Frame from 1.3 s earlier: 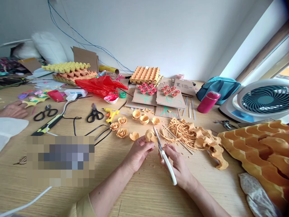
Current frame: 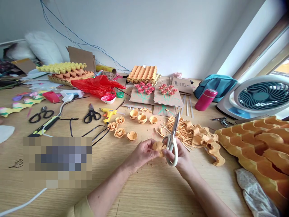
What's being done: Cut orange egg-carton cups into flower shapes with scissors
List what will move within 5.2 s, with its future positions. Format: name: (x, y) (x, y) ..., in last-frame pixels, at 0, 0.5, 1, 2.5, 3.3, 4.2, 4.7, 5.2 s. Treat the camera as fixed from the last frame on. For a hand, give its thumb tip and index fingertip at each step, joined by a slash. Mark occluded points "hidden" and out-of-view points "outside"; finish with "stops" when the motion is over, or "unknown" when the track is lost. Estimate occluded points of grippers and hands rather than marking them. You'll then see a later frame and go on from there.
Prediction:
white-handled scissors: (173, 140) (163, 148) (165, 145) (160, 149) (160, 151) (160, 149) (166, 143) (167, 139)
orange egg-carton cup: (158, 148) (151, 143) (151, 141) (151, 142) (151, 142) (150, 141) (151, 145) (155, 155)
left hand: (162, 153)/(160, 151) (151, 141)/(154, 133) (151, 139)/(150, 138) (153, 141)/(153, 141) (152, 141)/(152, 141) (151, 141)/(151, 140) (153, 144)/(149, 141) (160, 157)/(156, 147)
right hand: (162, 150)/(165, 145) (165, 150)/(161, 157) (163, 149)/(164, 155) (159, 156)/(161, 150) (159, 158)/(164, 156) (160, 154)/(164, 157) (163, 147)/(165, 153) (159, 154)/(161, 145)

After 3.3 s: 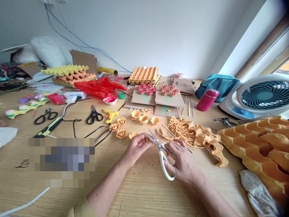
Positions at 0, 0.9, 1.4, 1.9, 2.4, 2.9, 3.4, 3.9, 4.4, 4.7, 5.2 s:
white-handled scissors: (162, 151) (162, 150) (168, 143) (169, 140) (175, 136) (177, 138) (169, 140) (166, 146) (160, 152) stops
orange egg-carton cup: (153, 142) (152, 142) (153, 146) (157, 156) (160, 150) (161, 145) (153, 138) (149, 136) (147, 134) (148, 135) (149, 136)
left hand: (154, 142)/(154, 141) (153, 141)/(152, 141) (155, 144)/(151, 142) (162, 158)/(158, 148) (162, 160)/(163, 143) (162, 155)/(163, 148) (154, 143)/(154, 140) (150, 139)/(150, 136) (148, 138)/(148, 140) (152, 140)/(150, 142) (155, 141)/(154, 143)
right hand: (161, 158)/(166, 157) (162, 155)/(166, 158) (165, 148)/(167, 154) (161, 154)/(163, 146) (166, 147)/(167, 142) (165, 149)/(170, 142) (165, 147)/(164, 149) (166, 149)/(161, 155) (155, 158)/(159, 160) stops

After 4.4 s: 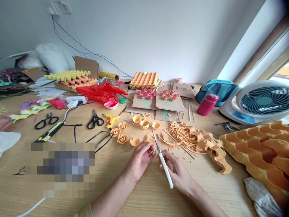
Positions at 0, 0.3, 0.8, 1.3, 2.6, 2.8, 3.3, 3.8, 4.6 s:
white-handled scissors: (162, 158) (162, 159) (163, 159) (163, 159) (165, 161) (165, 161) (171, 146) (173, 148) (170, 152)
orange egg-carton cup: (149, 140) (150, 141) (151, 141) (151, 141) (150, 140) (149, 139) (155, 143) (160, 158) (156, 153)
left hand: (150, 144)/(149, 146) (154, 146)/(152, 148) (156, 147)/(155, 149) (157, 147)/(155, 147) (155, 146)/(154, 145) (154, 145)/(153, 145) (159, 149)/(158, 145) (162, 154)/(160, 151) (156, 149)/(161, 142)
right hand: (157, 165)/(161, 166) (159, 166)/(160, 167) (159, 165)/(160, 166) (160, 166)/(160, 164) (161, 165)/(165, 169) (161, 166)/(165, 170) (164, 157)/(165, 154) (164, 162)/(168, 155) (174, 149)/(167, 162)

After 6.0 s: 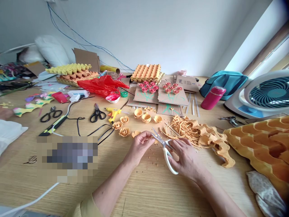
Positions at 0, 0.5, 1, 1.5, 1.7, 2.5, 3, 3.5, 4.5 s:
white-handled scissors: (166, 149) (165, 150) (166, 150) (166, 152) (167, 152) (166, 153) (176, 139) (175, 137) (170, 147)
orange egg-carton cup: (154, 139) (156, 142) (157, 142) (157, 142) (157, 142) (150, 140) (156, 147) (160, 152) (154, 137)
left hand: (157, 138)/(155, 140) (159, 141)/(158, 141) (160, 142)/(159, 142) (159, 142)/(160, 142) (160, 143)/(160, 144) (154, 143)/(153, 145) (160, 146)/(156, 143) (167, 161)/(165, 145) (159, 143)/(154, 130)
right hand: (166, 154)/(170, 152) (166, 156)/(168, 151) (165, 158)/(168, 152) (166, 159)/(170, 156) (166, 160)/(171, 157) (166, 160)/(171, 161) (172, 147)/(169, 146) (166, 152)/(168, 142) (164, 151)/(167, 155)

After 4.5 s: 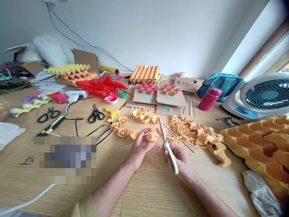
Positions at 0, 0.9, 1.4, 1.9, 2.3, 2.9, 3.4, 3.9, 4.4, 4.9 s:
white-handled scissors: (168, 146) (163, 152) (163, 152) (163, 153) (163, 152) (164, 154) (169, 144) (177, 140) (180, 135) (164, 148)
orange egg-carton cup: (152, 137) (149, 135) (150, 137) (151, 137) (150, 135) (149, 133) (152, 136) (159, 146) (159, 146) (153, 140)
left hand: (157, 143)/(153, 131) (154, 139)/(149, 129) (156, 141)/(151, 130) (156, 141)/(151, 131) (155, 141)/(150, 130) (152, 139)/(148, 128) (155, 141)/(150, 128) (162, 148)/(160, 136) (159, 144)/(159, 139) (154, 139)/(154, 137)
right hand: (162, 151)/(164, 154) (160, 156)/(162, 162) (160, 157)/(159, 161) (161, 157)/(161, 161) (161, 156)/(163, 162) (160, 158)/(165, 163) (163, 150)/(164, 152) (164, 151)/(168, 146) (168, 144)/(171, 142) (163, 154)/(168, 156)

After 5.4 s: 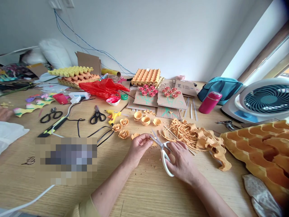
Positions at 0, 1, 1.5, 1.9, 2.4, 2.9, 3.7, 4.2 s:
white-handled scissors: (163, 151) (164, 153) (164, 154) (164, 154) (164, 152) (174, 141) (176, 139) (168, 147)
orange egg-carton cup: (154, 142) (156, 145) (153, 142) (150, 141) (153, 143) (157, 153) (161, 146) (152, 138)
left hand: (155, 140)/(155, 140) (157, 144)/(158, 143) (158, 144)/(157, 144) (155, 144)/(155, 145) (154, 144)/(153, 142) (160, 153)/(157, 145) (163, 153)/(162, 140) (156, 143)/(153, 132)
right hand: (164, 157)/(167, 155) (164, 160)/(168, 158) (163, 161)/(170, 160) (163, 161)/(170, 161) (163, 157)/(170, 162) (165, 153)/(166, 147) (165, 150)/(168, 145) (168, 149)/(164, 156)

